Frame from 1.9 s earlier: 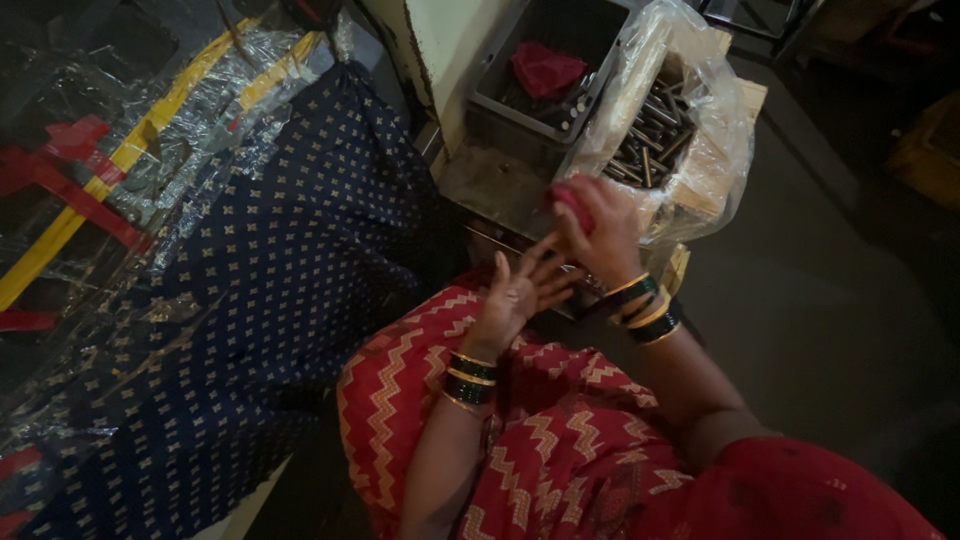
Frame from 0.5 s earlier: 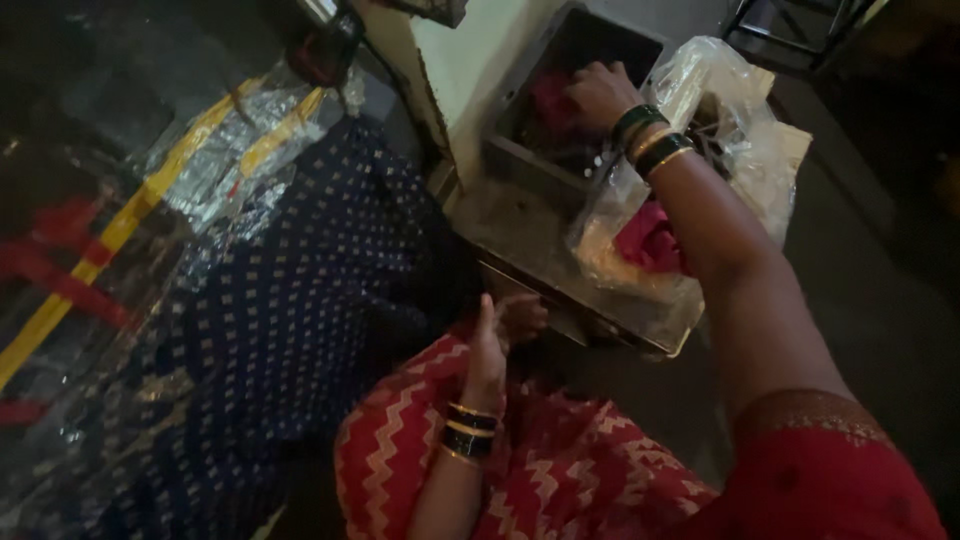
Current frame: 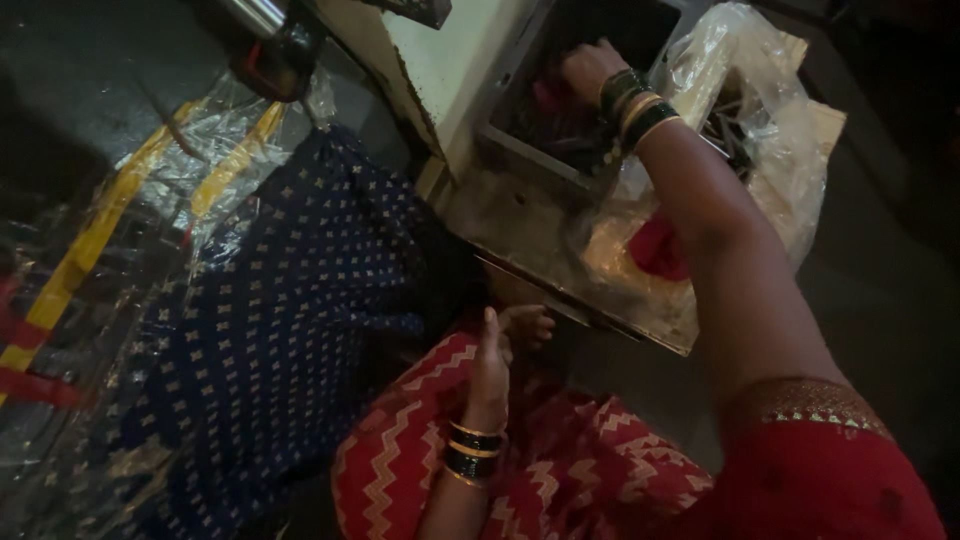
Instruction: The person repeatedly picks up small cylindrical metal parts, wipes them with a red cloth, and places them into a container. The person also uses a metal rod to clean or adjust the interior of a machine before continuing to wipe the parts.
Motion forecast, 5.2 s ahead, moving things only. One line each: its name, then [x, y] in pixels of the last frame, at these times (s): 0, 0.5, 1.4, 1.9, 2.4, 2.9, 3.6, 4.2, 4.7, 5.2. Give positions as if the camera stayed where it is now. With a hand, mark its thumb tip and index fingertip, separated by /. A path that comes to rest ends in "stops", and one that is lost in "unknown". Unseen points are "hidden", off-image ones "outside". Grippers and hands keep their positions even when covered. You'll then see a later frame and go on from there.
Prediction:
dark red rag: [552, 90] [541, 115] [549, 51] [551, 87] [531, 206] [530, 221] [529, 231] [535, 252] [531, 249] [524, 265]
left hand: [487, 307]/[541, 309] [490, 309]/[542, 310] [491, 302]/[540, 302] [481, 268]/[526, 267] [494, 240]/[511, 232] [527, 220]/[513, 189] [536, 235]/[511, 190] [554, 261]/[503, 204] [536, 256]/[494, 206] [514, 262]/[506, 217]
right hand: [552, 89]/[563, 84] [559, 133]/[541, 125] [564, 69]/[544, 51] [550, 30]/[532, 15] [537, 162]/[523, 153] [547, 179]/[533, 165] [540, 196]/[542, 188] [537, 195]/[539, 189] [535, 199]/[534, 189] [524, 228]/[508, 199]

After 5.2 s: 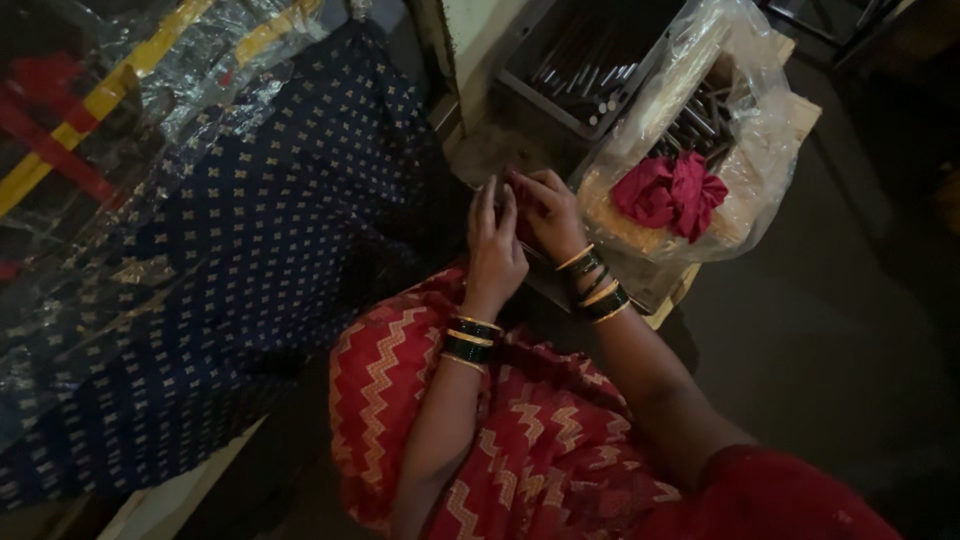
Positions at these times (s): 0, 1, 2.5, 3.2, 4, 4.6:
dark red rag: [519, 207] hidden [573, 288] [585, 293] [593, 288] [606, 271]
metal rod: hidden hidden [550, 276] [530, 279] [540, 270] [550, 256]
left hand: [511, 230]/[510, 185] [527, 243]/[525, 197] [540, 258]/[518, 285] [497, 250]/[489, 284] [498, 247]/[495, 286] [489, 242]/[484, 273]
right hand: [525, 201]/[514, 169] [511, 224]/[517, 200] [573, 283]/[579, 273] [589, 293]/[590, 286] [610, 252]/[599, 265] [622, 242]/[607, 247]

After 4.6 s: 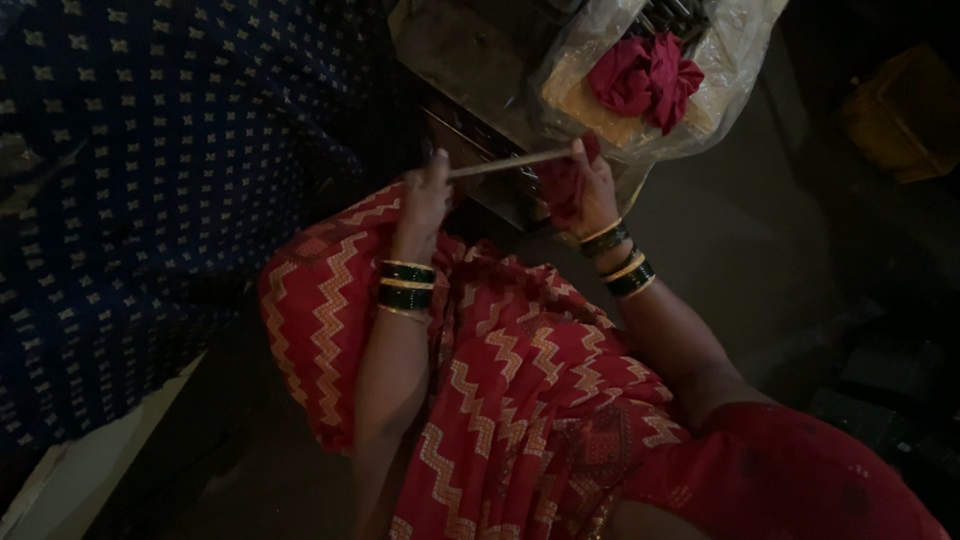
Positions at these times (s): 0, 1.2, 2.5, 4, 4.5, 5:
dark red rag: [564, 179] [437, 73] [506, 105] [631, 200] [622, 259] [640, 296]
metal rod: [506, 164] [423, 123] [424, 110] [469, 133] [479, 150] [493, 165]
left hand: [439, 150]/[435, 186] [361, 154]/[384, 194] [362, 140]/[388, 175] [409, 148]/[419, 188] [414, 161]/[421, 205] [427, 167]/[430, 212]
right hand: [580, 147]/[565, 153] [424, 101]/[413, 58] [494, 122]/[493, 100] [637, 204]/[639, 194] [641, 254]/[639, 256] [623, 293]/[625, 290]

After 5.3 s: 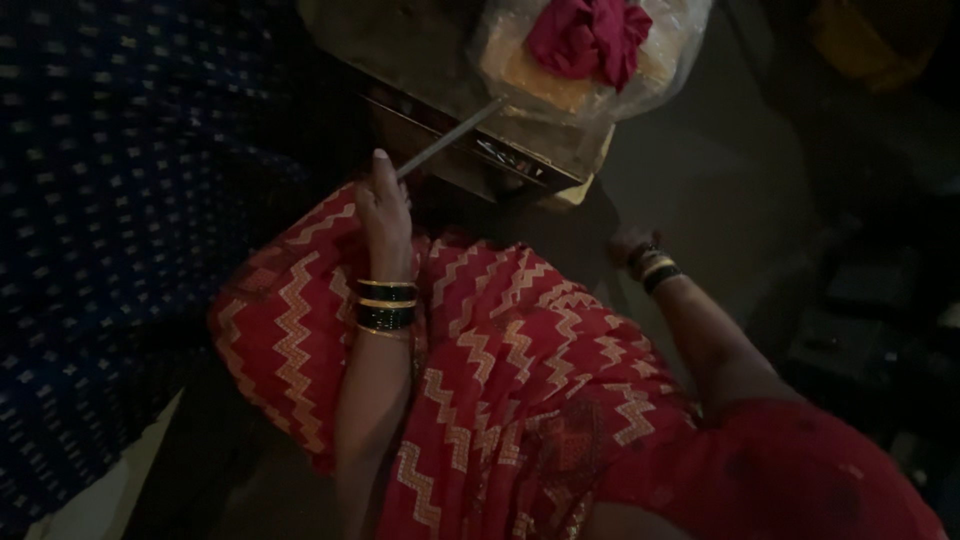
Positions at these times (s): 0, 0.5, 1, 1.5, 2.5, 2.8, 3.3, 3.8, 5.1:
dark red rag: [624, 246] [549, 220] [464, 34] [426, 67] [451, 36] stops
metal rod: [447, 139] [416, 115] [378, 94] [376, 91] [403, 98] [429, 108] [454, 104] outside [407, 58]
left hand: [378, 152]/[392, 198] [353, 145]/[375, 186] [322, 139]/[353, 175] [323, 137]/[354, 172] [347, 131]/[374, 164] [370, 134]/[391, 168] [381, 136]/[409, 131] [413, 144]/[431, 143] [424, 150]/[439, 152]
right hand: [597, 271]/[607, 256] [565, 235]/[555, 208] outside [445, 62]/[440, 46] [449, 91]/[452, 73] [444, 87]/[438, 82] [434, 118]/[443, 99] outside [421, 99]/[408, 80]

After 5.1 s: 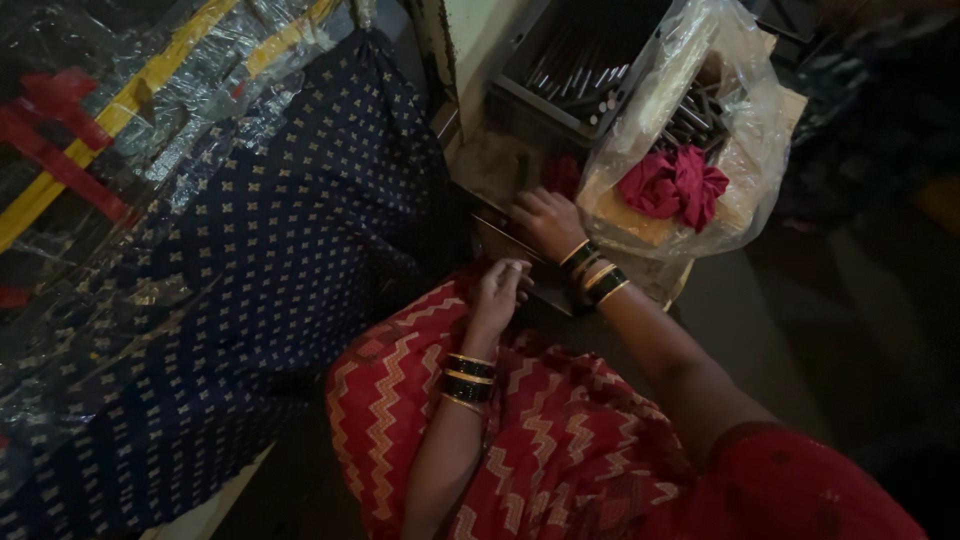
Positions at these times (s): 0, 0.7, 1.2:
right hand: [521, 223]/[513, 208] [536, 214]/[529, 201] [619, 191]/[654, 150]

